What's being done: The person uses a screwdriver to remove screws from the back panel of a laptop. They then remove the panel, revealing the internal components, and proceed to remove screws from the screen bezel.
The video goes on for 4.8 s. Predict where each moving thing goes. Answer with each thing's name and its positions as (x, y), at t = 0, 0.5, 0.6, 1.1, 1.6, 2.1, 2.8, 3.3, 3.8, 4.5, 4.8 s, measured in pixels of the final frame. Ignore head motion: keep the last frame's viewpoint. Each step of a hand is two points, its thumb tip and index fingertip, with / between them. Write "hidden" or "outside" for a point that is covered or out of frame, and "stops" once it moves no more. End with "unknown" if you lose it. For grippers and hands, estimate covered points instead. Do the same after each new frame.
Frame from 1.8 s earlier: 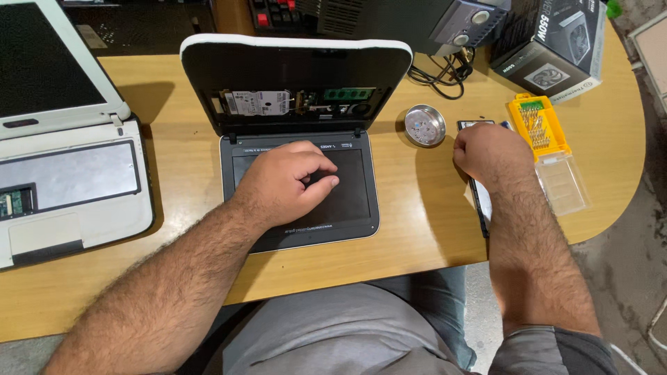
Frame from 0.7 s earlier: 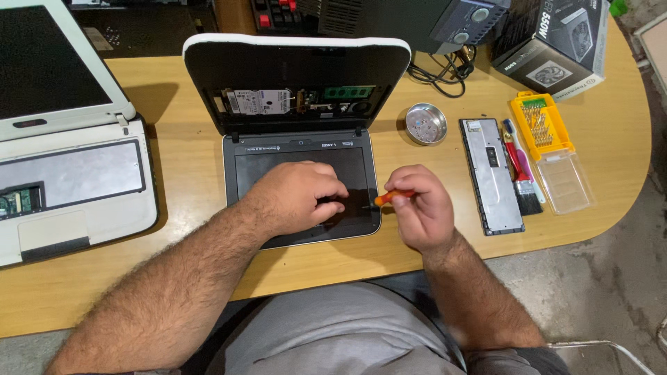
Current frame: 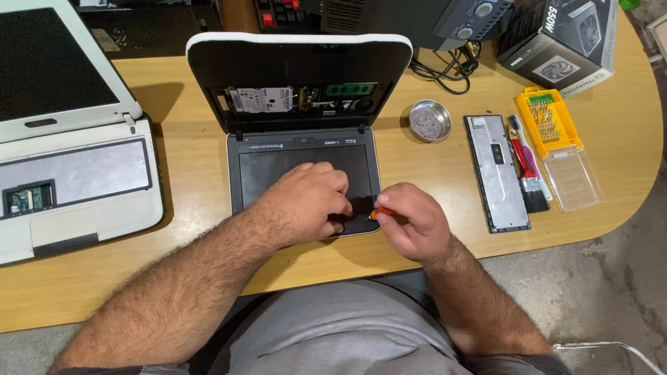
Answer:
small orange-handled screwdriver: (384, 211) (388, 212) (391, 212) (408, 210) (397, 219) (397, 219) (384, 221) (385, 223) (385, 225) (397, 217) (396, 219)
left hand: (341, 229)/(339, 215) (350, 240)/(362, 221) (352, 240)/(363, 222) (341, 229)/(339, 212) stops
right hand: (377, 214)/(376, 200) (384, 213)/(384, 203) (386, 211)/(387, 201) (401, 209)/(417, 193) (389, 218)/(393, 211) (389, 219)/(394, 210) (381, 226)/(384, 214) (383, 223)/(383, 214) (385, 228)/(382, 223) (401, 218)/(405, 206) (399, 221)/(401, 210)

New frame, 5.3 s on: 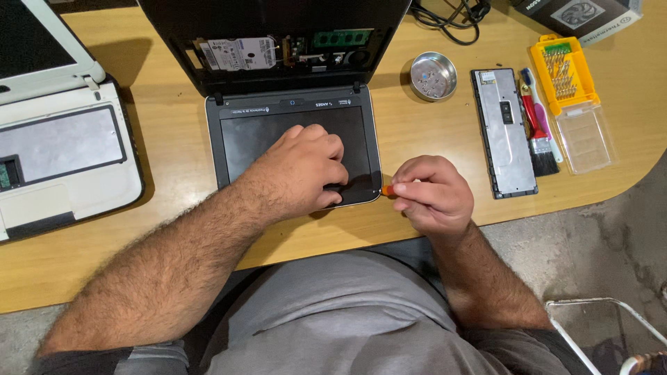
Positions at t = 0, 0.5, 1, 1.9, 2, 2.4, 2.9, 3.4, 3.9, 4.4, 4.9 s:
left hand: (337, 198)/(338, 181) (336, 196)/(338, 182) (393, 208)/(403, 189) (393, 199)/(392, 184) (389, 197)/(386, 190) (393, 196)/(384, 182) (392, 199)/(386, 186) (390, 200)/(386, 190) (391, 199)/(384, 193) (398, 205)/(384, 189) (393, 201)/(387, 185)
right hand: (392, 200)/(395, 190) (394, 204)/(397, 192) (414, 191)/(392, 187) (402, 188)/(395, 191) (405, 196)/(397, 195) (389, 194)/(407, 194) (388, 206)/(399, 192) (401, 195)/(395, 190) (401, 192)/(397, 186) (401, 193)/(396, 189) (393, 197)/(398, 192)

